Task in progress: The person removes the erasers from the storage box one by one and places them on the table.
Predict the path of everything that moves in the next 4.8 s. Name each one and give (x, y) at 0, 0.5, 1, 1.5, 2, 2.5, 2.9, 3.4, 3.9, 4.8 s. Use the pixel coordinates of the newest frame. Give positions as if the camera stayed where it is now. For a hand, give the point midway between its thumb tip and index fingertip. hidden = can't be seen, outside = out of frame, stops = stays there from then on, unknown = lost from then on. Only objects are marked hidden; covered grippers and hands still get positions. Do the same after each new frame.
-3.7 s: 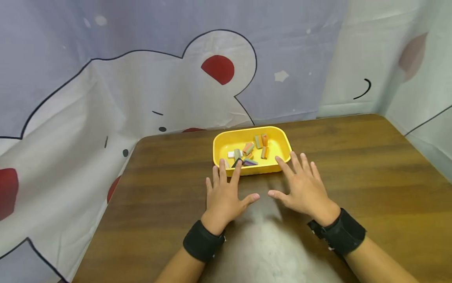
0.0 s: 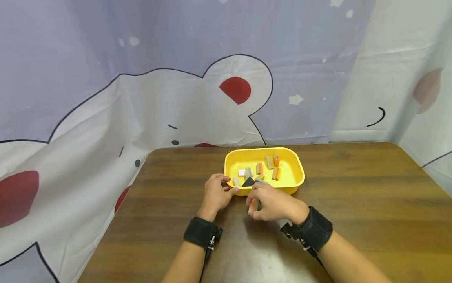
pink and green eraser: (254, 205) (252, 216) (250, 221) stops
right hand: (248, 210) (248, 221) (247, 222) (245, 223) (245, 222) (245, 219) (247, 201) (258, 171) (268, 156) (273, 162)

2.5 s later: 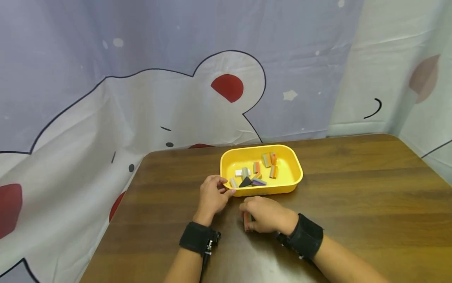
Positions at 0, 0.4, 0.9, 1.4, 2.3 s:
right hand: (243, 221) (245, 203) (255, 171) (265, 154) (269, 160)

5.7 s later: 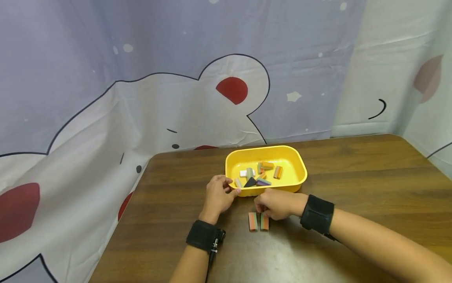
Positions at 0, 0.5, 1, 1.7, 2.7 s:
right hand: (260, 212) (269, 197) (271, 192) (258, 169) (259, 166)

